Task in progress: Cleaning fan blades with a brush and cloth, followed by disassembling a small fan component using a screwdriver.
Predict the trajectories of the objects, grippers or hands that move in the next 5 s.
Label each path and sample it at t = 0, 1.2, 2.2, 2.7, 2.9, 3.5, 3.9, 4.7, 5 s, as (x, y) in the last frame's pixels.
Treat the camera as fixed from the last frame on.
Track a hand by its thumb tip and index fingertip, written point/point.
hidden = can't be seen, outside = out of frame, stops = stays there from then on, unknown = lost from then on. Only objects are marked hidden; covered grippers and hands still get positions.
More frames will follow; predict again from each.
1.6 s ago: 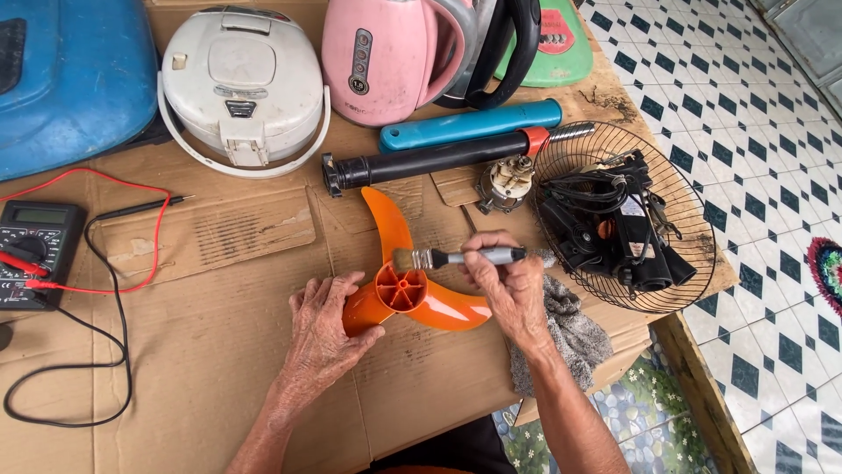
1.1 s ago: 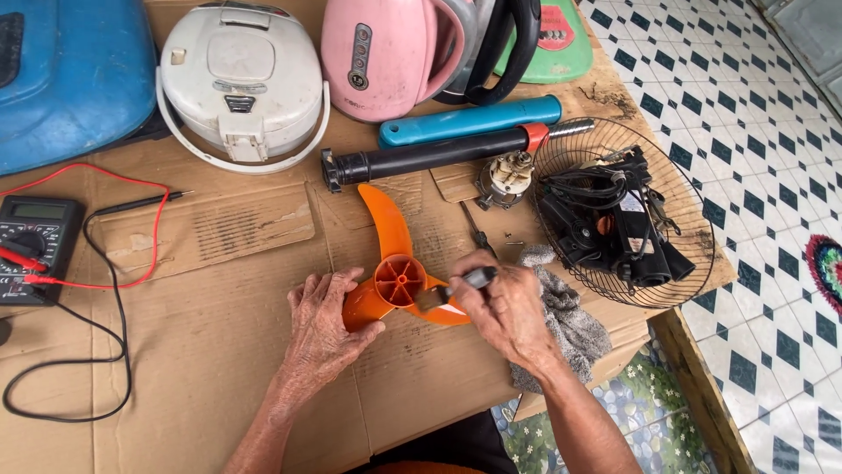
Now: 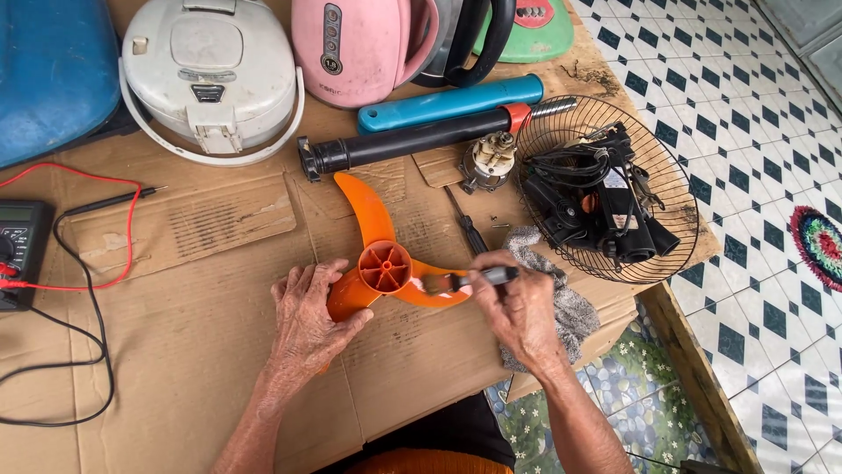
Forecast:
orange three-blade fan propeller: (385, 267) (384, 268) (381, 267) (383, 266) (382, 265) (375, 279) (348, 300) stops
paintbrush with grey and black handle: (467, 279) (471, 282) (514, 312) (533, 309) (470, 324) (460, 313) (432, 303) (434, 344) (437, 316)
left hand: (366, 315)/(346, 267) (367, 316)/(346, 268) (366, 317)/(343, 270) (367, 317)/(345, 270) (370, 315)/(345, 271) (385, 331)/(346, 302) (403, 365)/(384, 331) (343, 338)/(354, 270) (344, 335)/(352, 267)
right hand: (486, 268)/(481, 272) (469, 282)/(471, 278) (518, 316)/(515, 309) (540, 309)/(539, 307) (478, 328)/(474, 321) (469, 318)/(467, 309) (438, 305)/(434, 313) (441, 347)/(437, 339) (450, 309)/(443, 307)

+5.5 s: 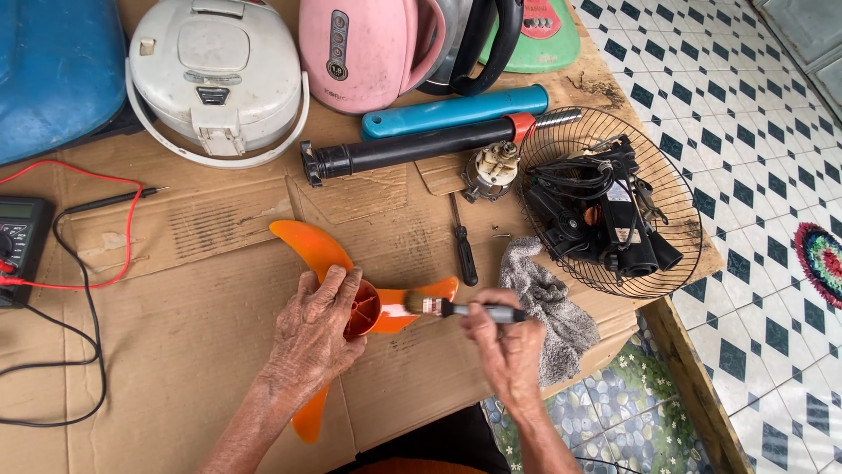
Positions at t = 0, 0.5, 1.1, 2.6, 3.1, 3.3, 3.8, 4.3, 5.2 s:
orange three-blade fan propeller: (354, 309) (355, 307) (354, 306) (350, 280) (379, 245) (367, 259) (369, 262) (375, 266) (391, 263)
paintbrush with grey and black handle: (463, 309) (443, 311) (505, 310) (586, 325) (570, 314) (530, 307) (401, 276) (390, 285) (336, 271)
left hand: (352, 337)/(354, 274) (358, 341)/(355, 275) (361, 339)/(355, 273) (440, 268)/(429, 237) (311, 251)/(291, 227) (283, 273)/(273, 260) (238, 262)/(251, 249) (248, 294)/(264, 264) (270, 283)/(260, 253)
right hand: (477, 309)/(469, 307) (457, 315)/(451, 310) (511, 315)/(510, 307) (618, 336)/(610, 330) (599, 322)/(589, 313) (559, 313)/(550, 308) (412, 284)/(408, 271) (390, 300)/(389, 285) (339, 274)/(343, 265)

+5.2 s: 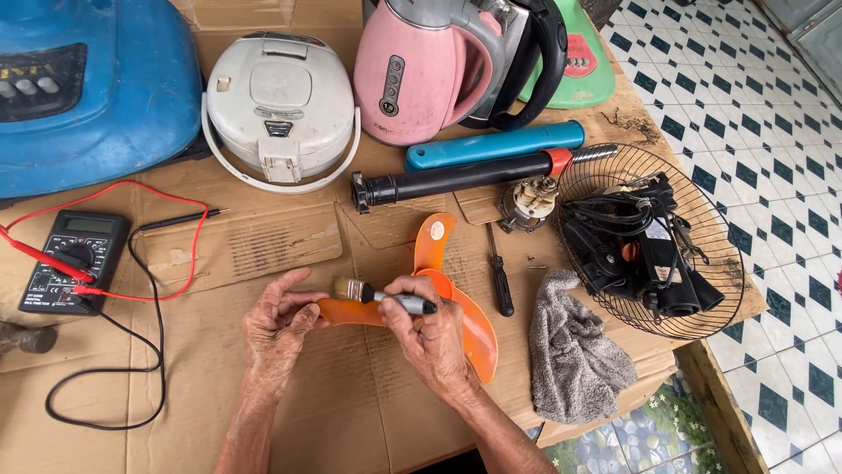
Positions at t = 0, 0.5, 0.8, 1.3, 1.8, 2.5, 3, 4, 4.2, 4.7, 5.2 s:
paintbrush with grey and black handle: (384, 298) (384, 305) (406, 290) (406, 286) (396, 286) (389, 296) (418, 294) (495, 274) (509, 264) (502, 271) (519, 219)
left hand: (316, 304)/(307, 275) (306, 309)/(308, 276) (306, 308)/(308, 275) (303, 311)/(310, 275) (305, 312)/(314, 276) (322, 308)/(320, 281) (326, 306)/(324, 281) (375, 334)/(356, 297) (377, 332)/(357, 298) (386, 339)/(362, 303) (397, 348)/(368, 306)
right hand: (388, 301)/(390, 292) (386, 301)/(388, 297) (409, 291)/(407, 285) (412, 287)/(407, 280) (406, 283)/(401, 281) (397, 284)/(396, 289) (421, 287)/(419, 288) (505, 269)/(503, 289) (513, 260)/(512, 271) (493, 267)/(495, 273) (515, 219)/(512, 220)

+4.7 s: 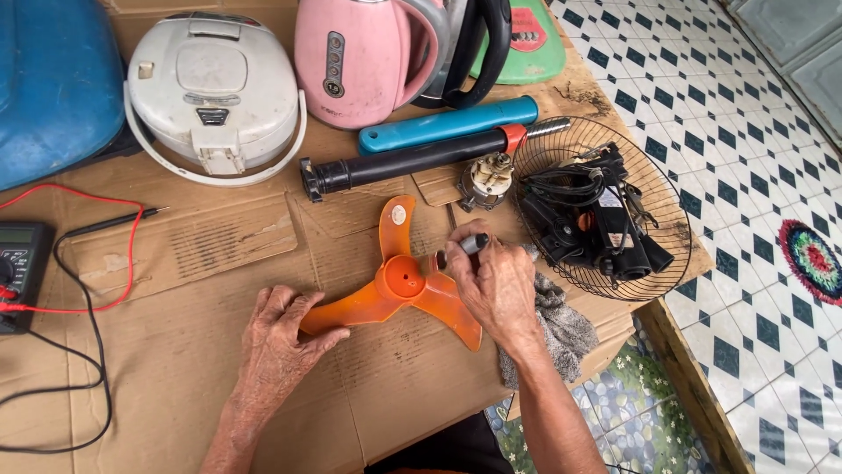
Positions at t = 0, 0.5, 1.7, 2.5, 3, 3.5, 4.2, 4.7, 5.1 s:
orange three-blade fan propeller: (403, 278) (401, 279) (411, 276) (447, 209) (531, 245) (573, 328) (599, 141) (582, 129) (584, 131)
paintbrush with grey and black handle: (459, 252) (473, 198) (471, 224) (491, 259) (492, 257) stops
left hand: (348, 330)/(320, 296) (360, 338)/(327, 298) (412, 307)/(384, 271) (430, 247)/(422, 167) (528, 249)/(546, 234) (560, 351)/(584, 335) (433, 314)/(438, 295) (415, 301)/(413, 282) (413, 306)/(410, 292)
right hand: (447, 247)/(451, 254) (467, 197)/(465, 198) (489, 211)/(487, 208) (521, 262)/(517, 269) (728, 266)/(707, 215) (584, 350)/(572, 309) (595, 160)/(629, 126) (563, 161)/(574, 138) (538, 238)/(550, 220)

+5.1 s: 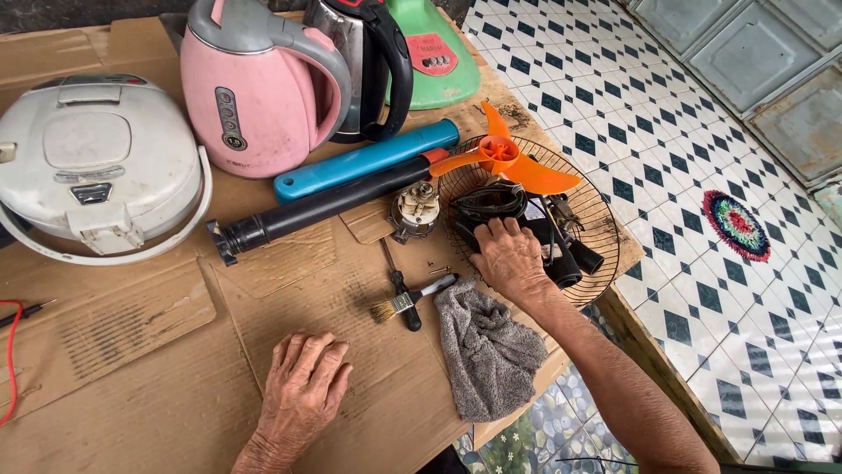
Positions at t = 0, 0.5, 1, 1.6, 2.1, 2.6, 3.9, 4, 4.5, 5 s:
grey cloth: (487, 352) (487, 352) (487, 352) (487, 352) (487, 352) (487, 352) (487, 352) (487, 352) (468, 353) (357, 407)
black plastic fan neck joint: (471, 237) (471, 237) (471, 237) (471, 237) (471, 237) (471, 237) (442, 294) (384, 338) (235, 383) (235, 393)
black fan motor housing with label: (553, 255) (553, 255) (553, 247) (536, 234) (565, 233) stops
left hand: (348, 361)/(343, 347) (346, 365)/(343, 351) (346, 365)/(342, 351) (345, 365)/(342, 352) (346, 365)/(343, 352) (346, 366)/(344, 353) (355, 385)/(316, 322) (346, 413)/(300, 324) (237, 404)/(212, 371) (254, 422)/(209, 367)
right hand: (473, 261)/(482, 241) (471, 258)/(490, 228) (477, 231)/(498, 224) (503, 246)/(539, 208) (565, 260)/(571, 209) (574, 257)/(563, 246) (475, 304)/(478, 284) (417, 339)/(420, 317) (443, 345)/(467, 305) (411, 387)/(411, 341)

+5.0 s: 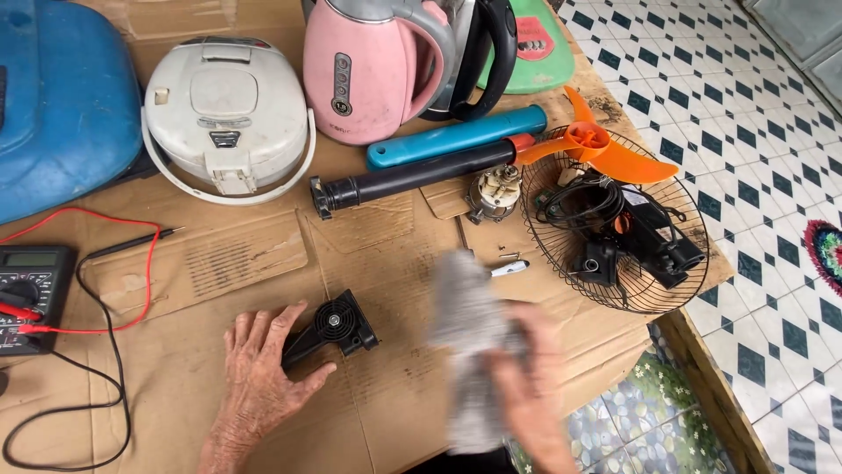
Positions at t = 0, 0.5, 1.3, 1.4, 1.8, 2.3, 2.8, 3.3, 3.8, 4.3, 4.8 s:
paintbrush with grey and black handle: (493, 273) (493, 273) (493, 273) (493, 273) (493, 273) (489, 272) (451, 285) (315, 221) (433, 257) (439, 276) (454, 294)
grey cloth: (474, 349) (341, 286) (356, 331) (367, 326) (542, 279) (613, 336) (593, 351) (367, 193) (487, 311) (618, 388) (561, 319)
black-handled screwdriver: (464, 240) (464, 240) (464, 240) (464, 240) (464, 240) (466, 254) (466, 261) (335, 215) (441, 257) (444, 270) (454, 283)
left hand: (335, 363)/(304, 307) (329, 352)/(297, 313) (335, 336)/(329, 313) (347, 327)/(336, 325) (457, 323)/(447, 311) (491, 290)/(506, 274) (460, 301)/(477, 294) (359, 230)/(324, 183) (452, 272)/(455, 253) (457, 293)/(474, 279) (470, 308)/(485, 297)
right hand: (489, 356)/(496, 313) (352, 300)/(347, 279) (357, 335)/(352, 310) (363, 322)/(362, 302) (582, 285)/(599, 263) (665, 340)/(683, 329) (636, 340)/(649, 330) (392, 245)/(373, 232) (494, 320)/(473, 320) (633, 390)/(614, 388) (555, 323)/(549, 308)

